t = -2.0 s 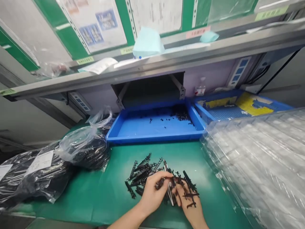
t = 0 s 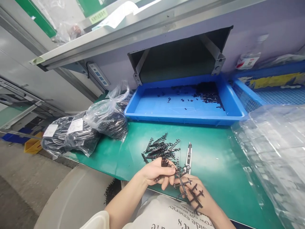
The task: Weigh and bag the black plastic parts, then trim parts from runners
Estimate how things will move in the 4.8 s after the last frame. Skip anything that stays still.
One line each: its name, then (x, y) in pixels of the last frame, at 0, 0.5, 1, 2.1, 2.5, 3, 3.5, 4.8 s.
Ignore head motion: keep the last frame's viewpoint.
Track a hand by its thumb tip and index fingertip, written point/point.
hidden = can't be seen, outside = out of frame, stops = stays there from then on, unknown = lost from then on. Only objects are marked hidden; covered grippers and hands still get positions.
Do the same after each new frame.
black plastic runner frame: (188, 189) (198, 183) (91, 180) hidden hidden hidden hidden hidden
white and black utility knife: (188, 158) (188, 158) (188, 158) (205, 172) (200, 179) (194, 185) (188, 188) (193, 187)
bunch of black plastic strips: (166, 163) (151, 151) (154, 149) hidden hidden hidden hidden hidden
black plastic ringed strip: hidden hidden hidden (159, 166) (177, 175) (178, 174) (180, 180) (159, 162)
left hand: (176, 171)/(173, 176) (157, 149)/(157, 149) (155, 148)/(158, 146) (165, 166)/(163, 164) (180, 182)/(184, 180) (179, 179)/(183, 180) (180, 184)/(184, 184) (166, 161)/(162, 159)
right hand: (182, 184)/(174, 187) (191, 175)/(182, 170) (108, 185)/(107, 168) (198, 170)/(194, 161) (193, 178)/(187, 165) (193, 187)/(185, 173) (187, 190)/(182, 176) (187, 184)/(183, 174)

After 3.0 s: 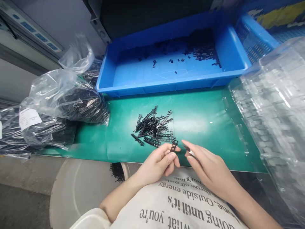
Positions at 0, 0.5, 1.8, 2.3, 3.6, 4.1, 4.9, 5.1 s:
white and black utility knife: (191, 153) (185, 157) (189, 154) (195, 145) (183, 152) (181, 149) (194, 140) (189, 136)
black plastic ringed strip: (174, 147) (176, 151) (152, 138) (162, 154) (165, 148) (164, 147) (161, 144) (163, 147)
black plastic ringed strip: hidden hidden hidden (175, 151) (175, 145) (174, 144) (162, 145) (164, 147)
left hand: (176, 152)/(180, 151) (177, 156)/(181, 155) (159, 136)/(155, 135) (172, 155)/(170, 160) (175, 149)/(173, 144) (172, 146)/(170, 144) (165, 140)/(166, 141) (169, 143)/(170, 144)
right hand: (190, 156)/(181, 144) (185, 160)/(178, 147) (184, 153)/(178, 144) (184, 142)/(178, 140) (184, 153)/(176, 144) (183, 151)/(176, 142) (182, 137)/(179, 128) (178, 132)/(175, 135)

